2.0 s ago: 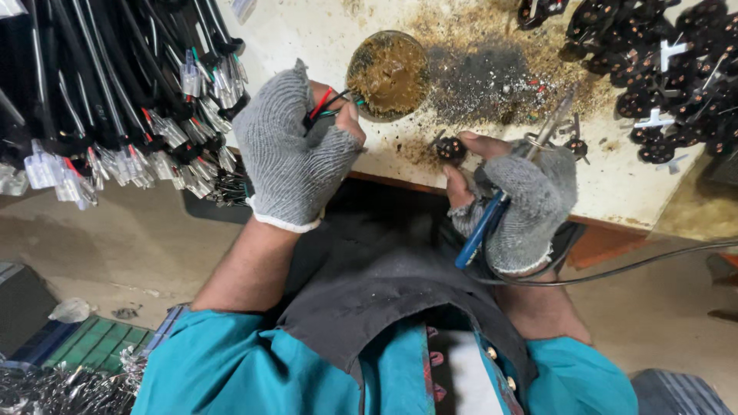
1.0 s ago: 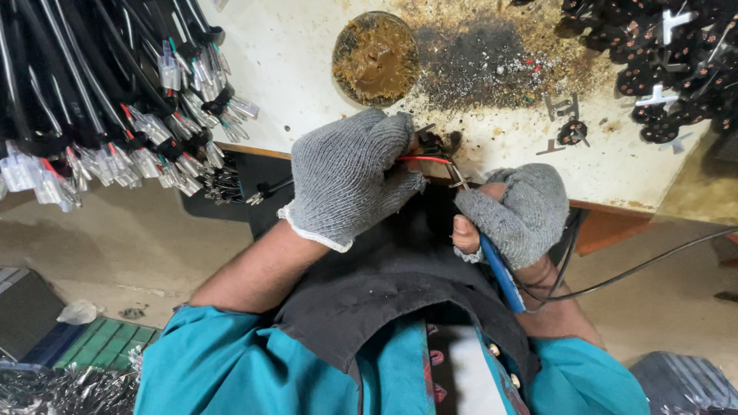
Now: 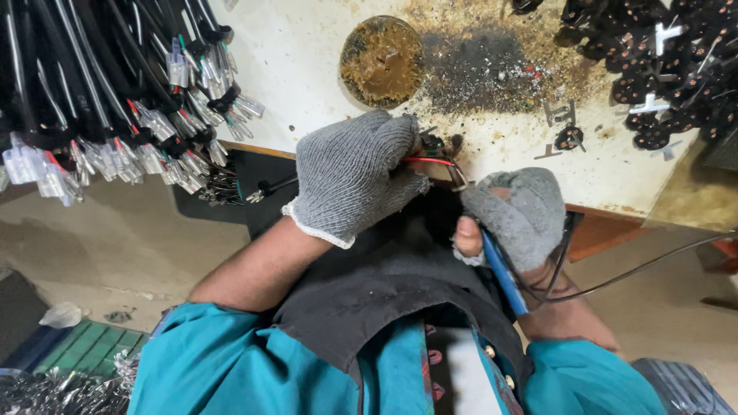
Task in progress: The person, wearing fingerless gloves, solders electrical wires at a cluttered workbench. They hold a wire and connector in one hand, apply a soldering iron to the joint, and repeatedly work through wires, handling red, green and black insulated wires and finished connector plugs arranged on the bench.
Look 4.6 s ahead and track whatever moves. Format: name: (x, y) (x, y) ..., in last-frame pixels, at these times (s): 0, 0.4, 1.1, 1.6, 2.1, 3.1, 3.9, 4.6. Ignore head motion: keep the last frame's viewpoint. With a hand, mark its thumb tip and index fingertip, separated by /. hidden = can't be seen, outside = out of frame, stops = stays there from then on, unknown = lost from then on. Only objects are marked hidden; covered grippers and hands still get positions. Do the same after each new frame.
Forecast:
blue-handled soldering iron: (480, 225) (463, 230) (469, 229) (515, 186) (525, 157) (529, 202) (561, 186) (547, 194)
black cable with red and green wires: (404, 163) (403, 165) (404, 164) (404, 164) (407, 164) (405, 195) (281, 95) (290, 95)
round black connector with copper contacts: (431, 144) (431, 144) (431, 144) (431, 144) (431, 144) (438, 156) (282, 48) (296, 49)
left hand: (424, 176)/(405, 148) (428, 179)/(407, 148) (425, 178)/(410, 149) (424, 177)/(406, 151) (424, 175)/(403, 150) (422, 208)/(417, 196) (327, 104)/(293, 123) (334, 107)/(315, 126)
right hand: (467, 191)/(478, 199) (443, 231)/(449, 212) (441, 224)/(452, 205) (477, 175)/(494, 176) (441, 163)/(496, 132) (452, 205)/(456, 199) (482, 172)/(507, 166) (468, 170)/(492, 167)

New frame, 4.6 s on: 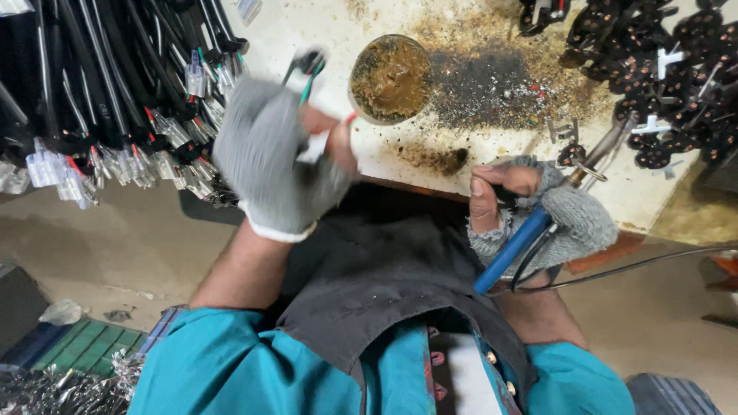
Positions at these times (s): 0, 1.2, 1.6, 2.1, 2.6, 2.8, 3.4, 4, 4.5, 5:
blue-handled soldering iron: (550, 207) (484, 197) (483, 196) (482, 242) (469, 241) (462, 244) (470, 243) (463, 245) (461, 243) (664, 221)
black cable with red and green wires: (302, 106) (399, 182) (404, 181) (405, 182) stops
round black connector with copper contacts: (310, 62) (424, 164) stops
left hand: (344, 118)/(326, 136) (406, 205)/(402, 169) (413, 188)/(407, 162) (414, 176)/(408, 169) (418, 185)/(415, 163) (416, 184)/(416, 166) (417, 193)/(418, 168) (418, 193)/(417, 165) (418, 192)/(416, 169) (419, 199)/(416, 169)
right hand: (473, 182)/(497, 179) (433, 185)/(444, 169) (437, 181)/(446, 167) (441, 249)/(458, 205) (444, 237)/(451, 219) (438, 235)/(452, 243) (446, 234)/(455, 215) (442, 239)/(452, 236) (436, 238)/(445, 229) (633, 207)/(683, 191)

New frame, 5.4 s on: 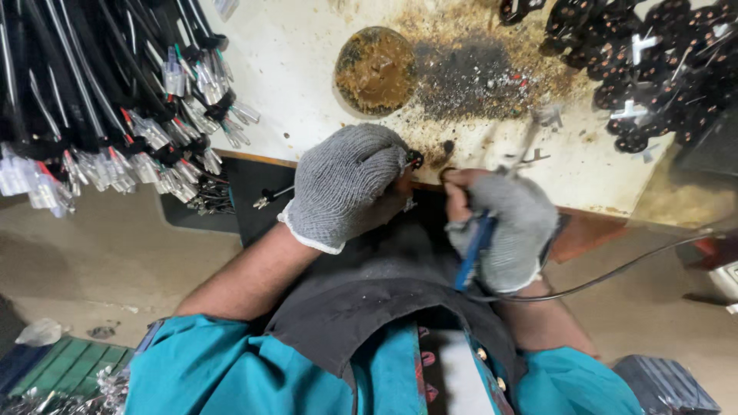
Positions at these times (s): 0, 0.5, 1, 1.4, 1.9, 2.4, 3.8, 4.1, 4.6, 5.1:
blue-handled soldering iron: (496, 205) (501, 160) (468, 191) (513, 212) (467, 190) (520, 182) (478, 175) (505, 192) (480, 209) (527, 215)
black cable with red and green wires: (401, 173) (404, 170) (402, 166) (403, 169) (384, 169) hidden outside outside hidden hidden
black cable with red and green wires: hidden hidden hidden hidden hidden hidden hidden (128, 249) (385, 230) (400, 214)
round black connector with copper contacts: (509, 136) (457, 128) (448, 131) (461, 135) (461, 135) (458, 136) (438, 136) stops
left hand: (405, 179)/(402, 160) (407, 185)/(405, 159) (404, 179)/(404, 153) (403, 183)/(399, 163) (367, 203)/(380, 170) (355, 35)/outside outside (249, 211)/(267, 176) (371, 266)/(383, 196) (417, 221)/(410, 211)
right hand: (454, 172)/(454, 166) (457, 143)/(461, 135) (454, 167)/(450, 151) (462, 176)/(508, 168) (425, 169)/(416, 155) (482, 159)/(505, 152) (436, 149)/(448, 143) (429, 177)/(454, 157) (420, 221)/(417, 215) (449, 203)/(452, 195)

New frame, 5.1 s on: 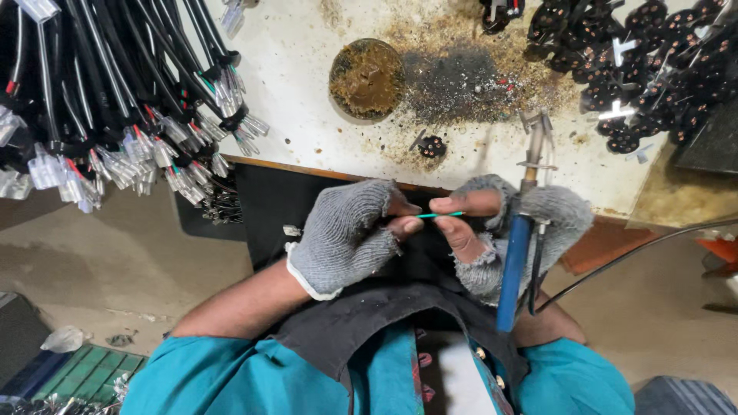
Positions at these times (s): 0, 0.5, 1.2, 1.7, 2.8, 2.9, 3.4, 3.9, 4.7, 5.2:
blue-handled soldering iron: (522, 217) (512, 227) (519, 226) (518, 208) (495, 179) (489, 184) (492, 225) (475, 234) (468, 236) (461, 236)
black cable with red and green wires: (398, 217) (389, 210) (406, 214) (402, 210) (303, 126) (304, 137) (396, 174) (404, 176) stops
left hand: (414, 224)/(407, 213) (407, 221)/(410, 216) (420, 230)/(412, 233) (408, 222)/(407, 201) (342, 118)/(326, 120) (347, 127)/(325, 135) (407, 194)/(403, 167) (413, 195)/(405, 164) stops
right hand: (445, 207)/(449, 199) (440, 236)/(442, 224) (436, 237)/(448, 210) (434, 218)/(468, 189) (438, 171)/(456, 152) (432, 169)/(451, 161) (452, 239)/(477, 193) (444, 231)/(454, 211) (445, 228)/(448, 210) (445, 237)/(450, 225)

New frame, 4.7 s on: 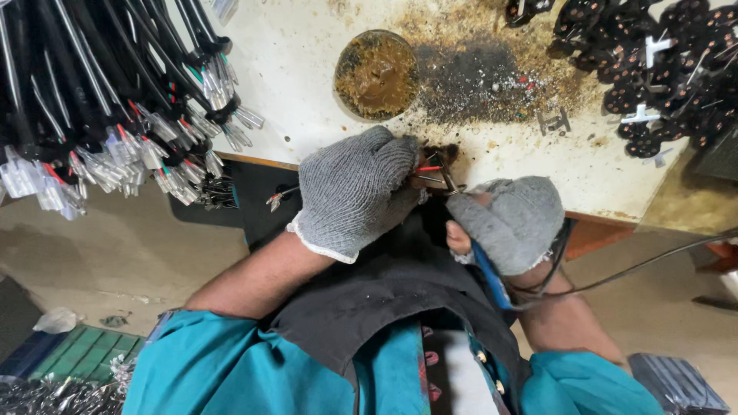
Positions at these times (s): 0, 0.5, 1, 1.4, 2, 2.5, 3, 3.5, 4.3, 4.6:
blue-handled soldering iron: (470, 233) (463, 231) (461, 231) (528, 221) (529, 184) (543, 189) (519, 191) (527, 204) (538, 186) (528, 189)
black cable with red and green wires: (413, 172) (412, 171) (411, 171) (413, 170) (415, 170) (415, 171) (402, 194) (399, 198) (301, 118) (292, 128)
round black connector with copper contacts: (432, 157) (432, 157) (432, 157) (432, 157) (432, 157) (432, 157) (438, 162) (404, 120) (302, 34) (288, 39)
left hand: (417, 188)/(413, 157) (418, 189)/(409, 159) (419, 188)/(412, 159) (418, 182)/(409, 160) (418, 179)/(408, 162) (420, 182)/(412, 162) (425, 209)/(419, 177) (423, 207)/(415, 197) (339, 116)/(321, 119) (332, 120)/(317, 131)
right hand: (447, 224)/(451, 205) (446, 232)/(452, 219) (444, 208)/(456, 238) (496, 206)/(508, 196) (475, 181)/(537, 152) (467, 170)/(500, 150) (444, 196)/(448, 185) (443, 204)/(452, 194) (467, 160)/(539, 160) (458, 165)/(506, 160)

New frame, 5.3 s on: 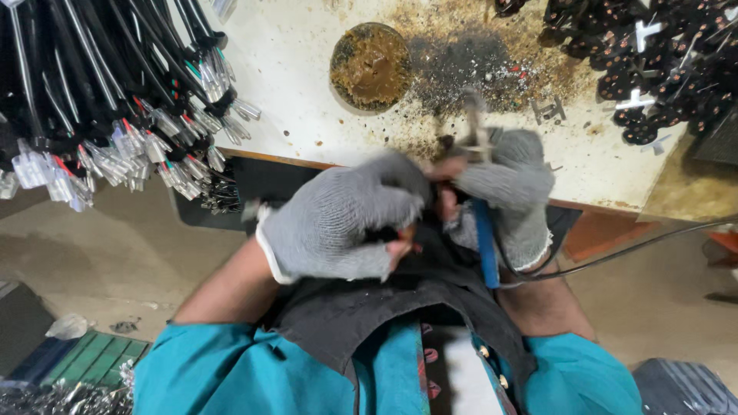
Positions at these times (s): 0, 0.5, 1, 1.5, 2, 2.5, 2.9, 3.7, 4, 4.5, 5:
blue-handled soldering iron: (481, 196) (470, 186) (472, 189) (470, 230) (460, 232) (459, 231) (472, 230) (467, 232) (501, 224) (474, 234) (498, 226)
black cable with red and green wires: (390, 228) (397, 173) (400, 172) (400, 174) stops
round black connector with copper contacts: (371, 113) (416, 154) (417, 153) stops
left hand: (422, 261)/(408, 235) (402, 194)/(393, 158) (408, 175)/(399, 161) (413, 190)/(406, 160) (416, 173)/(409, 157) (416, 174)/(412, 152) (415, 178)/(411, 152) (416, 179)/(413, 153) (415, 184)/(412, 154) stops
right hand: (442, 181)/(440, 178) (429, 163)/(435, 150) (424, 180)/(432, 148) (443, 234)/(454, 217) (443, 226)/(442, 213) (446, 227)/(443, 215) (447, 231)/(452, 211) (451, 231)/(450, 214) (477, 227)/(480, 207) (447, 231)/(452, 214) (476, 221)/(480, 202)

